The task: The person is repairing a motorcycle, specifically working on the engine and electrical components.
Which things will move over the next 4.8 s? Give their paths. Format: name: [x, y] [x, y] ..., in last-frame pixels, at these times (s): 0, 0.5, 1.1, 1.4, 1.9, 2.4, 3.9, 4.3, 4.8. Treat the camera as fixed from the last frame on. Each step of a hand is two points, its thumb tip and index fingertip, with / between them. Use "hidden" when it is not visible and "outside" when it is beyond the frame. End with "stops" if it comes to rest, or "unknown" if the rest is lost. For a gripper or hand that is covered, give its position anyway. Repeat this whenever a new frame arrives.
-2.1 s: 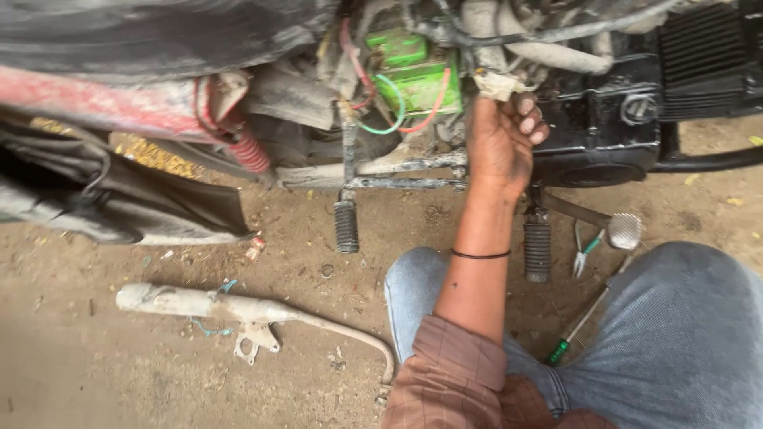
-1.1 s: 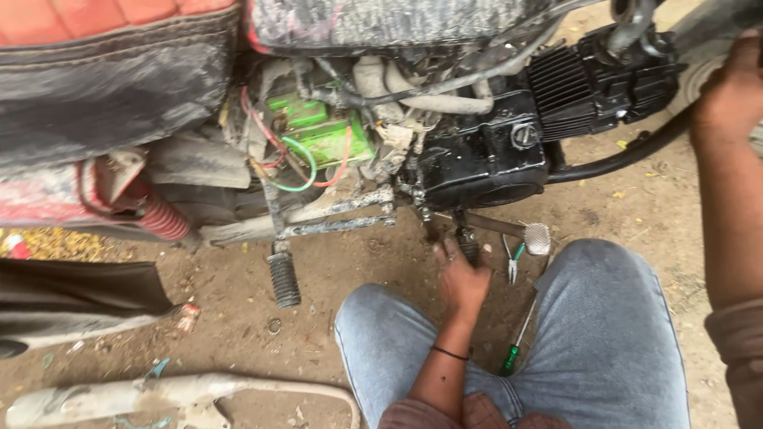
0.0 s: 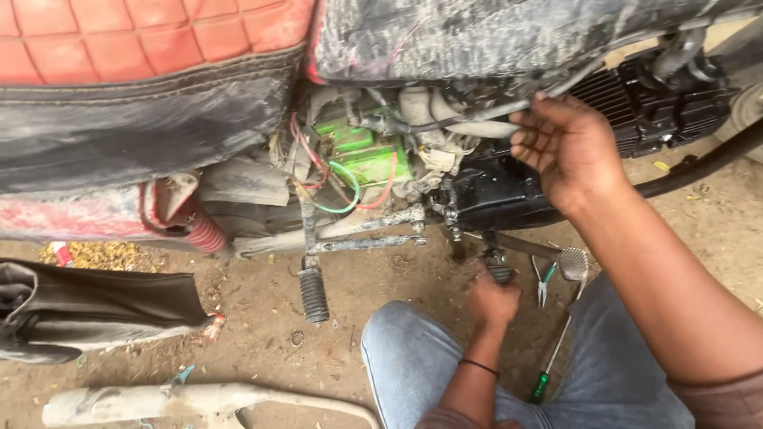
grey clutch cable: [495, 112] [493, 117] [489, 142] [481, 144] [762, 210] [757, 179] [652, 171] [623, 279] [672, 188]
T-handle socket wrench: hidden hidden hidden hidden hidden hidden [206, 248] [206, 248] [323, 221]
left hand: [518, 274]/[475, 259] [518, 276]/[489, 268] [517, 278]/[482, 266] [525, 280]/[492, 267] [517, 286]/[491, 278] [520, 291]/[480, 275] [518, 281]/[490, 276] [415, 274]/[377, 254] [330, 323]/[303, 256]
right hand: [539, 96]/[533, 105] [558, 86]/[538, 103] [510, 130]/[498, 142] [481, 156]/[484, 149] [746, 260]/[723, 246] outside/[748, 228] [635, 253]/[647, 221] [601, 291]/[608, 275] [484, 367]/[489, 301]

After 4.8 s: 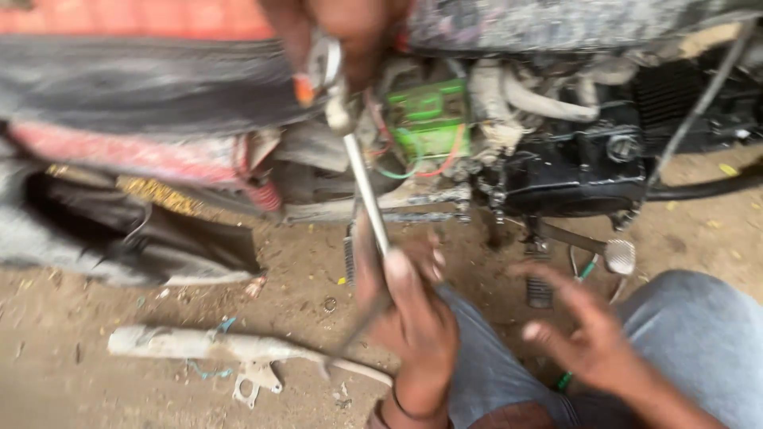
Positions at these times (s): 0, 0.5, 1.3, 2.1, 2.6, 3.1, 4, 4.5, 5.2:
T-handle socket wrench: [367, 197] [464, 292] [544, 271] [520, 299] [452, 306] [436, 300] [471, 272] [451, 303] [482, 273]
left hand: [398, 256]/[372, 203] [494, 316]/[465, 268] [553, 195]/[558, 212] [579, 290]/[583, 302] [626, 299]/[626, 312] [624, 280]/[619, 291] [625, 297]/[617, 310] [621, 313]/[614, 322] [636, 300]/[625, 310]
right hand: [525, 324]/[532, 263] [585, 426]/[555, 383] [562, 375]/[585, 328] [596, 401]/[621, 373] outside [668, 405]/[698, 378] [654, 403]/[648, 391] outside/[546, 427] [613, 418]/[590, 411]

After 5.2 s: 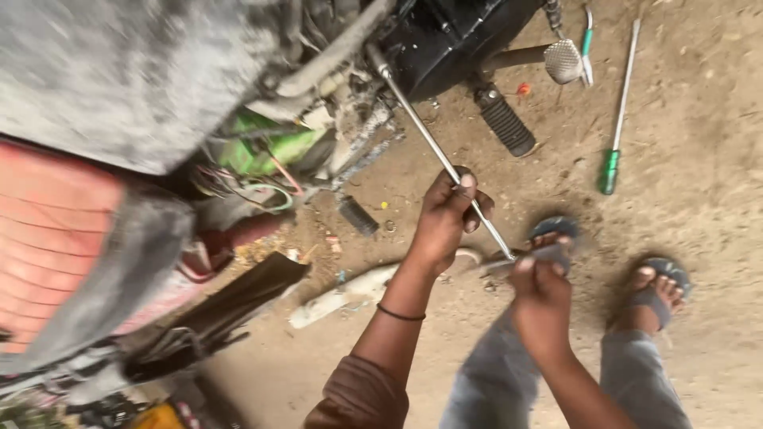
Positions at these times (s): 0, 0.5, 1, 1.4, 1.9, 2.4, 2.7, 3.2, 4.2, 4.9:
T-handle socket wrench: [441, 157] [448, 159] [481, 152] [472, 167] [470, 171] [447, 179] [442, 187] [446, 182] [474, 170] [424, 202]
left hand: [470, 175]/[472, 183] [467, 179]/[474, 185] [471, 184]/[480, 190] [466, 200]/[470, 198] [467, 200]/[470, 195] [428, 189]/[446, 176] [416, 178]/[430, 137] [408, 182]/[423, 126] [465, 219]/[467, 236] [442, 218]/[455, 214]
right hand: [524, 251]/[511, 253] [558, 238]/[551, 240] [610, 242]/[626, 232] [558, 241]/[572, 212] [558, 255]/[567, 250] [507, 241]/[510, 236] [532, 248]/[485, 254] [502, 270]/[521, 238] [573, 268]/[577, 260] unknown

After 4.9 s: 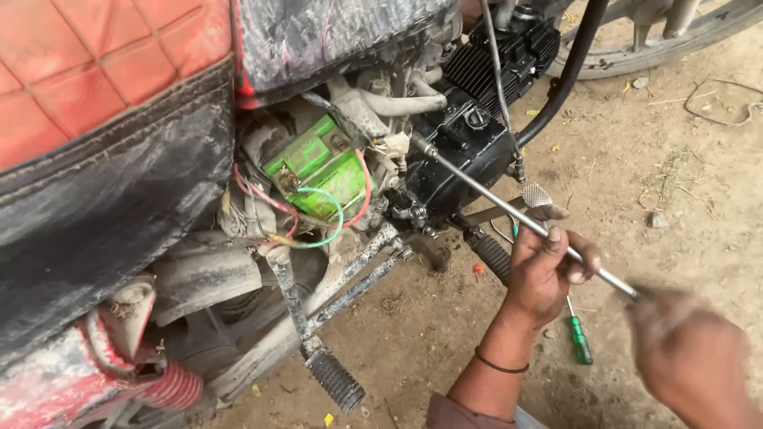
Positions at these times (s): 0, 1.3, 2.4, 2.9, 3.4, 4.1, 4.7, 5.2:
T-handle socket wrench: [531, 223] [543, 221] [543, 224] [540, 221] [538, 219] [528, 213] [516, 235] [512, 231]
left hand: [559, 227]/[566, 224] [581, 229]/[581, 210] [575, 225]/[572, 204] [563, 221]/[561, 195] [569, 223]/[562, 194] [551, 213]/[548, 187] [488, 206]/[475, 180] [481, 203]/[469, 179]

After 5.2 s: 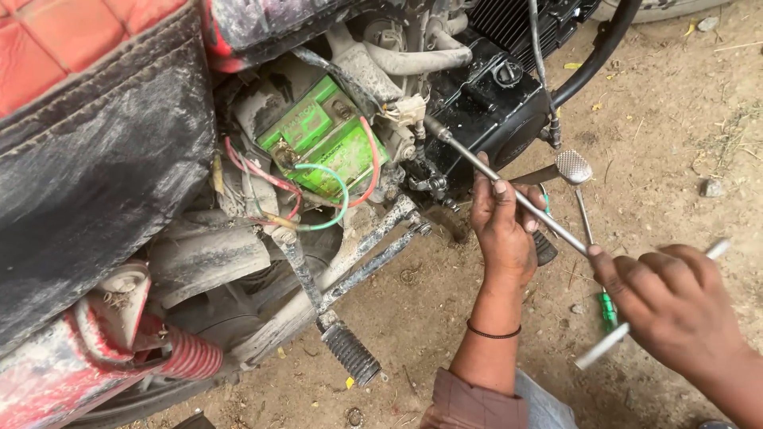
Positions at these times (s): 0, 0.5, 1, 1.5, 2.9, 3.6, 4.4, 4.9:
T-handle socket wrench: [531, 209] [535, 212] [553, 221] [553, 283] [490, 264] stops
left hand: [498, 177]/[487, 150] [492, 181]/[479, 148] [491, 215]/[478, 191] [344, 292]/[282, 297] [327, 280]/[272, 294] [329, 291]/[274, 312] [331, 304]/[281, 327] [323, 306]/[281, 327]
right hand: [617, 287]/[600, 250] [596, 277]/[600, 275] [630, 272]/[630, 277] [608, 295]/[606, 316] [527, 262]/[524, 254] [512, 167]/[502, 154] [539, 128]/[536, 124] [408, 142]/[406, 126]

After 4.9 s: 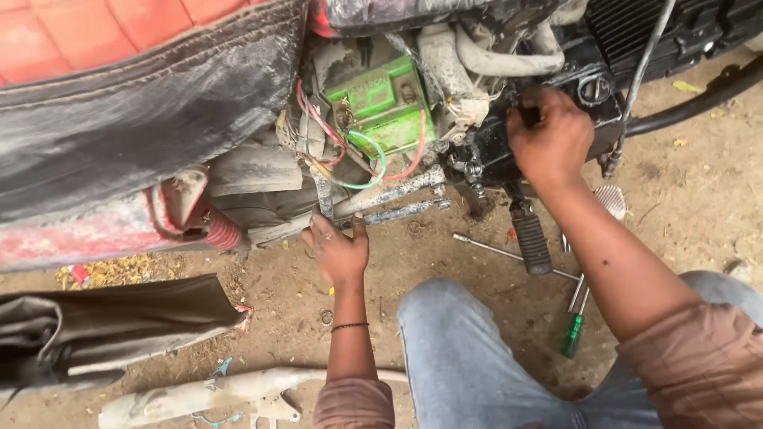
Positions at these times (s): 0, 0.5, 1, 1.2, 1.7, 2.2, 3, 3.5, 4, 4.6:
left hand: [358, 215]/[317, 213] [355, 218]/[321, 218] [356, 216]/[318, 215] [354, 217]/[319, 215] [354, 218]/[320, 216] [352, 217]/[315, 215] [352, 217]/[308, 214] [350, 211]/[310, 211] [349, 213]/[302, 212] [352, 209]/[308, 209]
right hand: [516, 113]/[524, 97] [513, 102]/[516, 100] [513, 102]/[521, 99] [509, 102]/[518, 99] [510, 101]/[519, 97] [509, 103]/[526, 94] [509, 108]/[520, 90] [506, 98]/[514, 99] [502, 95]/[518, 95] [561, 157]/[552, 164]

